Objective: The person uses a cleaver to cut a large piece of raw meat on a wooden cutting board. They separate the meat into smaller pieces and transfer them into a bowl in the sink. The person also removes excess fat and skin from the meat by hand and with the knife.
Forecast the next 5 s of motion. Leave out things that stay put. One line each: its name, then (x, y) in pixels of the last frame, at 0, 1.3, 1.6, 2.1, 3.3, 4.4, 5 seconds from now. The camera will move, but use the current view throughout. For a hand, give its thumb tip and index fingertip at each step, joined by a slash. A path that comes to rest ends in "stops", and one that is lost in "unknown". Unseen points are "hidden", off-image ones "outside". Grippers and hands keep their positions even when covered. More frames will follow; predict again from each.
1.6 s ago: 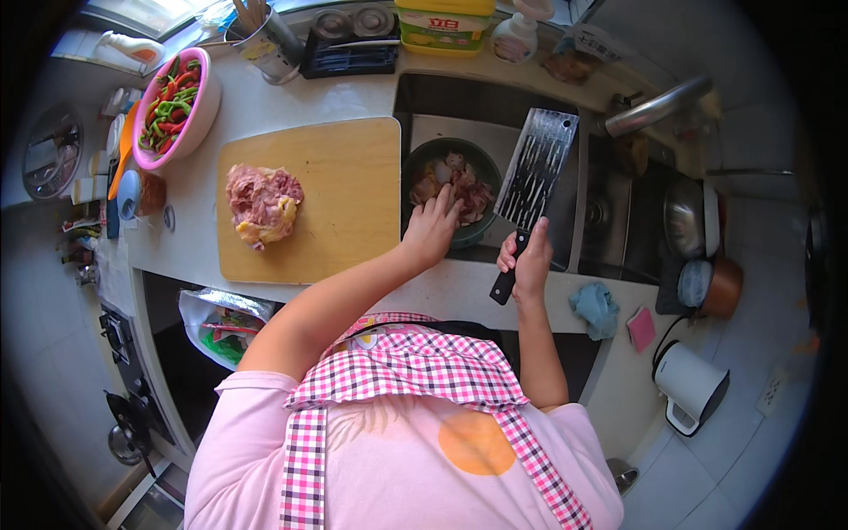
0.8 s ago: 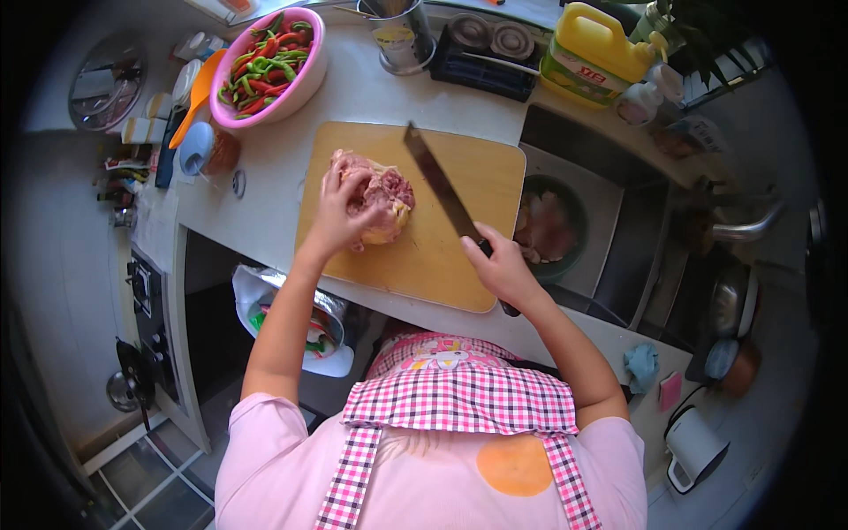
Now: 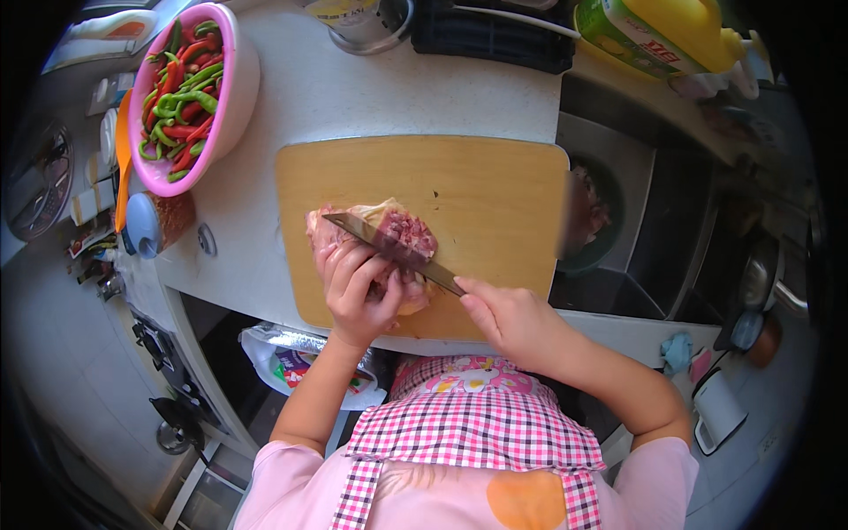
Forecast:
black cleaver: (395, 252) (441, 236) (405, 225) (404, 232) (414, 251) (442, 279) (412, 261)
large piece of raw chicken with skin: (378, 252) (424, 275) (424, 273) (423, 275) (422, 280) (420, 289) (414, 288)
left hand: (391, 271)/(387, 260) (448, 302)/(451, 297) (442, 299)/(445, 296) (434, 297)/(436, 297) (426, 297)/(430, 297) stops
right hand: (465, 304)/(463, 283) (513, 299)/(504, 278) (482, 286)/(473, 270) (475, 286)/(468, 273) (484, 295)/(484, 293) (491, 318)/(498, 310) (464, 296)/(475, 293)

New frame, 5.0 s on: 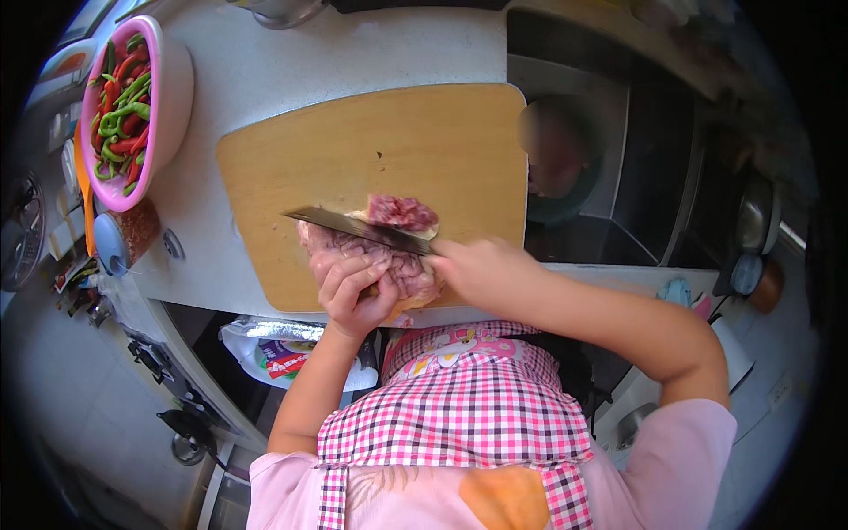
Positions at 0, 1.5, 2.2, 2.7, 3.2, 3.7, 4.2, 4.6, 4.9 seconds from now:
black cleaver: (368, 231) (443, 170) (451, 138) (423, 167) (395, 179) stops
large piece of raw chicken with skin: (375, 258) (387, 264) (384, 265) (372, 278) (346, 281) (334, 280) (355, 293) (352, 308) (359, 296)
small strip of red meat: (401, 212) (441, 161) (447, 123) stops
left hand: (382, 268)/(384, 268) (390, 206)/(373, 196) (372, 216)/(367, 210) (342, 267)/(346, 250) (328, 284)/(298, 254) (336, 281)/(295, 263) (340, 288)/(330, 279) (341, 299)/(325, 290) (340, 300)/(331, 289)
right hand: (428, 261)/(440, 256) (501, 235)/(503, 228) (504, 217)/(508, 206) (472, 233)/(469, 200) (356, 284)/(363, 269) (350, 284)/(346, 269) (340, 288)/(348, 278) (341, 300)/(347, 282) (387, 264)/(379, 244)

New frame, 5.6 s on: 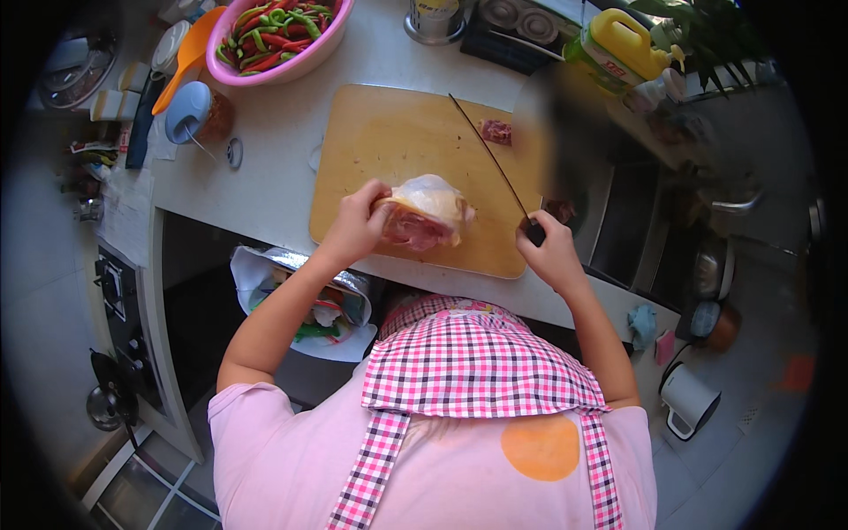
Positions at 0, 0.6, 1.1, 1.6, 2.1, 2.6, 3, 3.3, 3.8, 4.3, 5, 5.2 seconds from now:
black cleaver: (496, 164) (476, 162) (453, 168) (437, 161) (448, 139) (434, 155) (420, 136) (447, 149) (424, 193) (417, 180) (478, 155) (508, 159)
large piece of raw chicken with skin: (424, 215) (422, 197) (416, 196) (417, 207) (428, 205) (422, 213) (432, 210) (425, 202) (425, 186) (426, 179) (419, 194) (421, 194)
left hand: (390, 206)/(389, 200) (423, 189)/(414, 195) (419, 190)/(416, 206) (416, 193)/(413, 211) (416, 189)/(409, 207) (411, 192)/(406, 210) (432, 189)/(422, 201) (408, 189)/(400, 203) (411, 217)/(414, 234) (415, 206)/(420, 229) (406, 212)/(409, 219) (425, 194)/(428, 208)
right hand: (518, 233)/(525, 225) (489, 233)/(493, 234) (454, 237)/(454, 241) (464, 230)/(465, 223) (478, 201)/(476, 197) (462, 214)/(459, 216) (454, 196)/(451, 195) (480, 209)/(476, 211) (484, 241)/(485, 236) (465, 216)/(461, 213) (512, 213)/(506, 216) (539, 222)/(533, 224)

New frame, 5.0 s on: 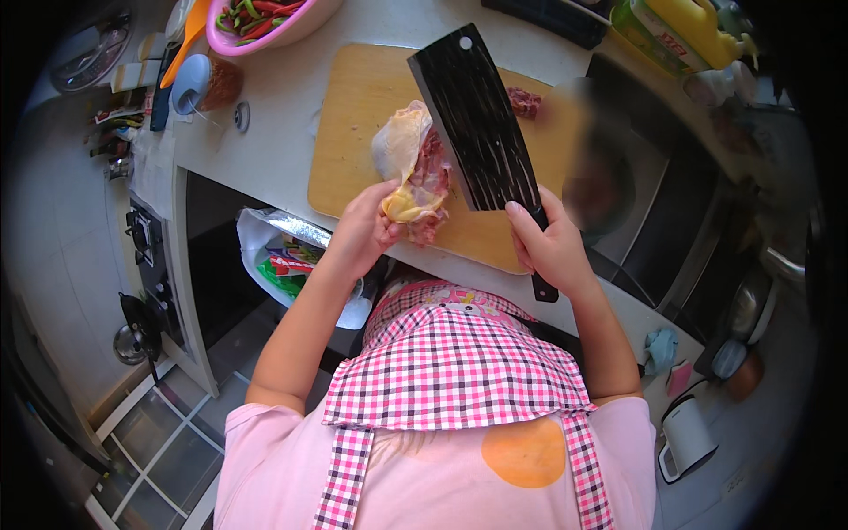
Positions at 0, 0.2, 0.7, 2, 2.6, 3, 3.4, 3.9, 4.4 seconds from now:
black cleaver: (482, 130) (519, 139) (565, 163) (444, 189) (433, 144) (437, 140) (433, 172) (433, 140) (492, 134)
large piece of raw chicken with skin: (413, 170) (415, 169) (439, 158) (423, 176) (440, 170) (435, 173) (423, 170) (421, 177) (412, 168)
left hand: (395, 189)/(401, 196) (418, 171)/(425, 185) (415, 164)/(391, 172) (403, 177)/(397, 184) (390, 161)/(394, 172) (367, 156)/(381, 163) (378, 165)/(380, 178) (377, 164)/(384, 175) (360, 170)/(367, 179)
right hand: (511, 207)/(507, 208) (543, 223)/(539, 223) (571, 249)/(565, 251) (452, 268)/(460, 270) (426, 217)/(435, 214) (434, 193)/(434, 205) (437, 243)/(436, 249) (434, 200)/(433, 203) (484, 202)/(489, 207)

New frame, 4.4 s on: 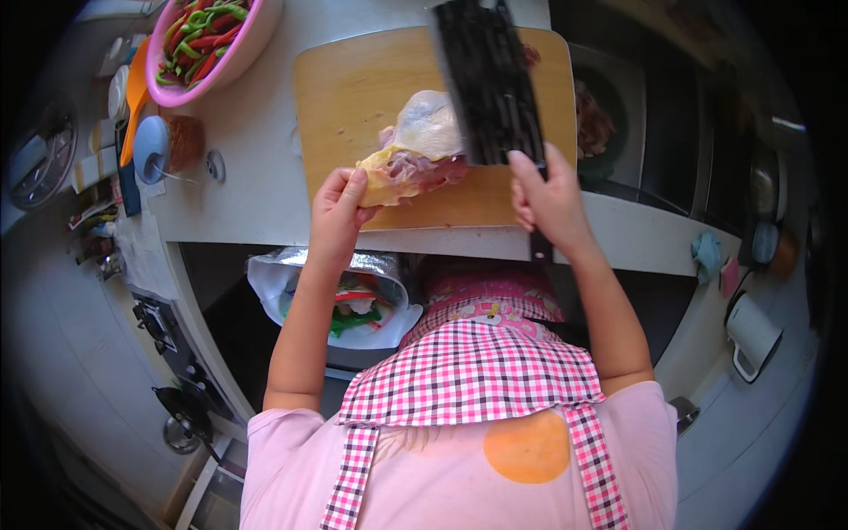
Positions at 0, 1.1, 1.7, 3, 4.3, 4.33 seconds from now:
black cleaver: (490, 86) (467, 88) (467, 88) (467, 88) (486, 87) (486, 86)
left hand: (363, 171)/(373, 178) (402, 156)/(387, 158) (396, 149)/(383, 152) (383, 148)/(372, 152) (377, 142)/(379, 145) (376, 142)/(380, 146)
right hand: (509, 157)/(513, 162) (417, 145)/(406, 130) (411, 149)/(401, 133) (393, 140)/(389, 129) (548, 153)/(541, 118) (546, 151)/(541, 116)

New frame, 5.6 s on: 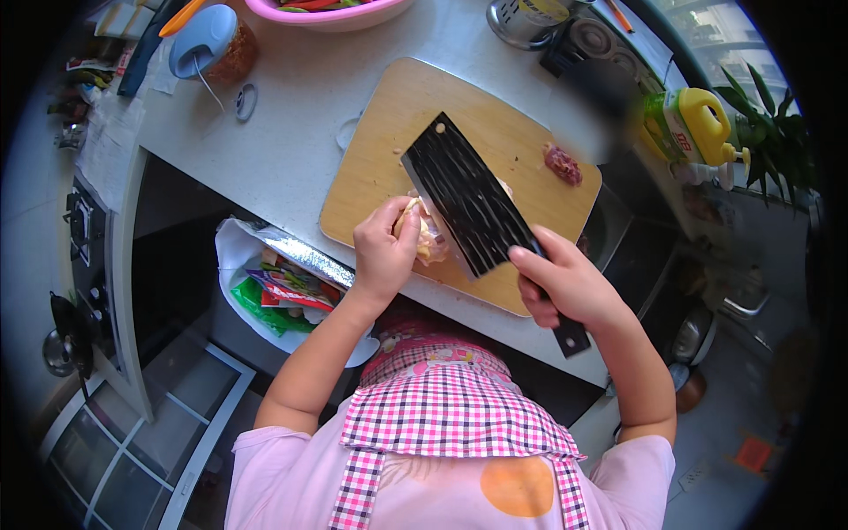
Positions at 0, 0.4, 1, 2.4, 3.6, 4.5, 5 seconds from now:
black cleaver: (473, 201) (463, 202) (500, 175) (484, 254) (476, 268) (446, 190) (443, 214)
large piece of raw chicken with skin: (435, 228) (448, 211) (431, 210) (463, 212) (451, 202) (469, 206) (456, 203)
left hand: (417, 209)/(415, 203) (408, 210)/(408, 210) (405, 208)/(409, 190) (406, 247)/(421, 234) (411, 205)/(399, 217) (423, 221)/(420, 226) (402, 249)/(384, 253)
right hand: (510, 248)/(517, 261) (497, 263)/(504, 271) (526, 258)/(527, 263) (485, 331)/(480, 322) (492, 333)/(486, 324) (447, 269)/(449, 264) (454, 293)/(458, 288)

